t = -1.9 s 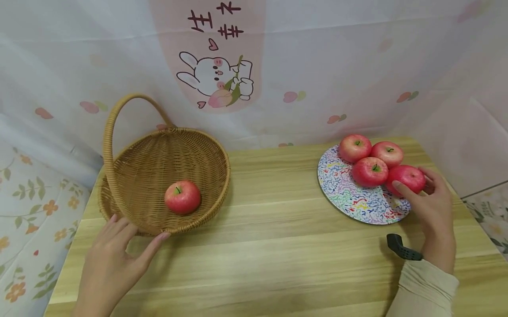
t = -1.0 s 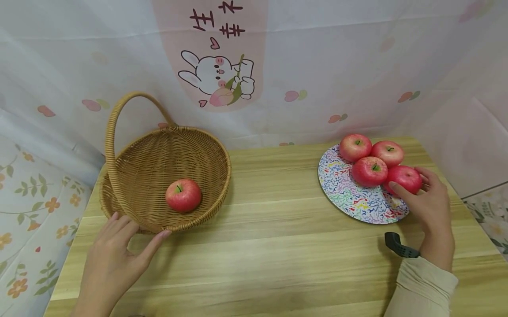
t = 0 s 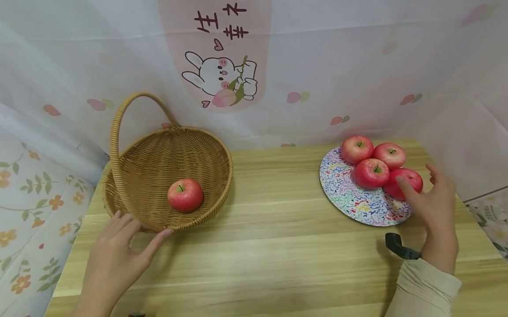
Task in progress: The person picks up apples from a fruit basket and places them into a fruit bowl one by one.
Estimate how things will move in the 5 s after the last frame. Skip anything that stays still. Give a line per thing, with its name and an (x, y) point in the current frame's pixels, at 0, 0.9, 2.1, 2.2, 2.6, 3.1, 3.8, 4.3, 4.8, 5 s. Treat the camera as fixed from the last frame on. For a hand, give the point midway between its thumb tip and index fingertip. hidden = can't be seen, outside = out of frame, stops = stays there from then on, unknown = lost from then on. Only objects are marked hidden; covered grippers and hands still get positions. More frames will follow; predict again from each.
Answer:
right hand: (419, 172) (386, 150) (282, 138) (278, 138) (256, 141) (225, 149) (189, 163) (182, 174) (177, 186) (179, 191)

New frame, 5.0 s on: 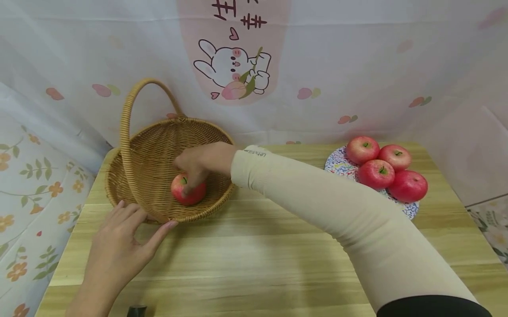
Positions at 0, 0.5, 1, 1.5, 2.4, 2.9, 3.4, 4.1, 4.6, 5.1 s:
red-yellow apple with green stem: (188, 188) (187, 188) (186, 181) (190, 172) (204, 160) (227, 156) (250, 159) (277, 165) (296, 168) (313, 168)
right hand: (184, 185) (186, 191) (183, 187) (186, 179) (197, 163) (222, 158) (246, 158) (277, 164) (296, 166) (315, 166)

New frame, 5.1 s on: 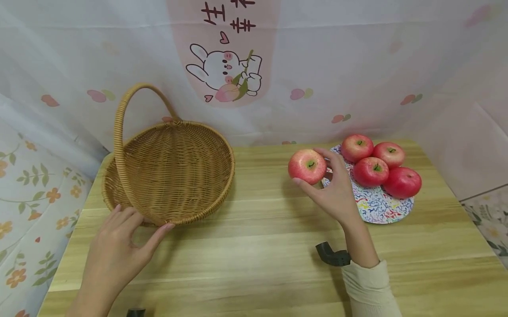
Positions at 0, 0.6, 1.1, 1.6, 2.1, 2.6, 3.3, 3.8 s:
red-yellow apple with green stem: (307, 167) (329, 174) (349, 186) (369, 193) (384, 198) (387, 201) stops
right hand: (308, 165) (332, 170) (351, 181) (372, 188) (388, 194) (391, 196) (393, 196) unknown

